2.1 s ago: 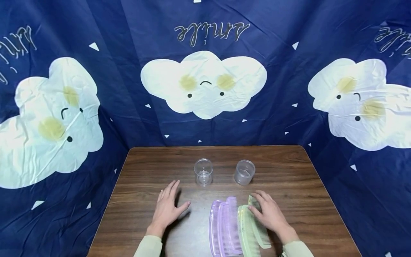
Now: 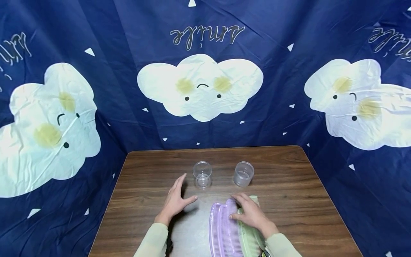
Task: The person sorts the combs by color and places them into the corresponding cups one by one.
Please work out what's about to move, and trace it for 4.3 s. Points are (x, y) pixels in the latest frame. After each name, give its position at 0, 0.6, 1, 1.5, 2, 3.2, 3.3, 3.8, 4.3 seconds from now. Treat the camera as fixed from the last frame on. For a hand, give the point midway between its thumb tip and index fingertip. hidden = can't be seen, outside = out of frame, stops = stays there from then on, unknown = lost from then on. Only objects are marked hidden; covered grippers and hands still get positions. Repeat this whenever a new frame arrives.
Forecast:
left hand: (186, 186) (189, 182) (191, 180) (193, 176) (195, 174) stops

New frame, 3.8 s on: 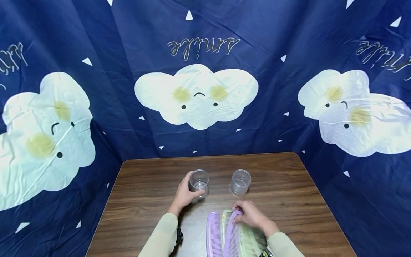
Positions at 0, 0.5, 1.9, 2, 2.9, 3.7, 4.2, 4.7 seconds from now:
purple plastic comb: (231, 235) (233, 235) (234, 225) (234, 223) (229, 202) (226, 186) (224, 180) (221, 174)
right hand: (228, 219) (230, 218) (236, 207) (236, 206) (235, 192) (234, 178) (233, 172) (230, 165)

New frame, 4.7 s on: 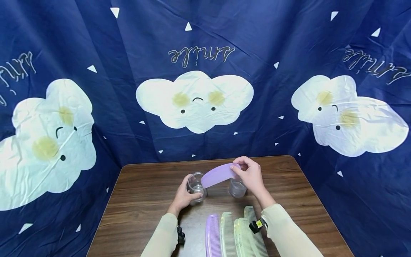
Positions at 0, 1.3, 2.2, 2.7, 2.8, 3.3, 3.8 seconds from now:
purple plastic comb: (219, 174) (210, 169) (206, 172) (204, 174) (204, 174) (203, 176) (202, 178)
right hand: (228, 166) (213, 159) (206, 160) (203, 163) (203, 163) (201, 164) (199, 166)

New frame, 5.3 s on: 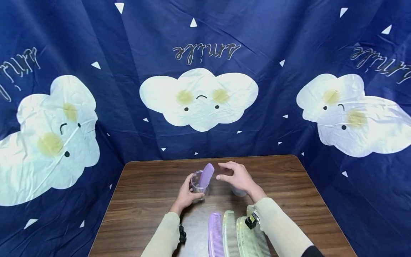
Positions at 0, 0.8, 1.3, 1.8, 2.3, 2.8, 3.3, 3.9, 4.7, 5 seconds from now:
right hand: (212, 172) (215, 188) (214, 197) (212, 201) (210, 207) (208, 212) (207, 214) (206, 218) (208, 220) (210, 219)

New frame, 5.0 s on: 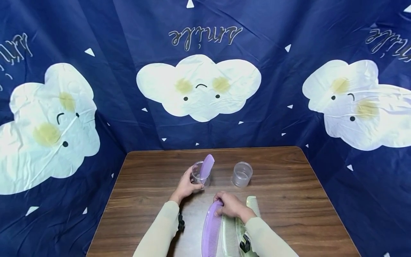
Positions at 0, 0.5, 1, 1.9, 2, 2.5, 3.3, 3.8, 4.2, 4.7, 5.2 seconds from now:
purple plastic comb: (212, 228) (213, 227) (215, 226) (217, 225) (217, 224) (220, 219) (219, 206) (217, 194) (216, 189) (216, 180) (213, 172)
right hand: (210, 210) (213, 207) (213, 208) (216, 206) (216, 205) (219, 202) (220, 192) (222, 182) (221, 178) (222, 171) (220, 163)

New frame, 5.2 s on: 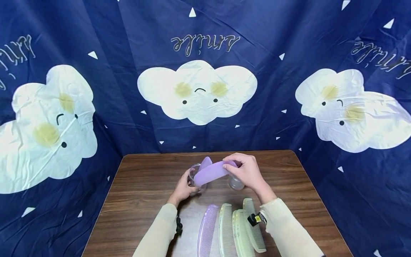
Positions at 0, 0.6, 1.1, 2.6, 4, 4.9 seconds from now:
purple plastic comb: (213, 172) (212, 164) (210, 165) (202, 169) stops
right hand: (218, 164) (216, 157) (211, 157) (198, 159) (199, 160) (201, 171)

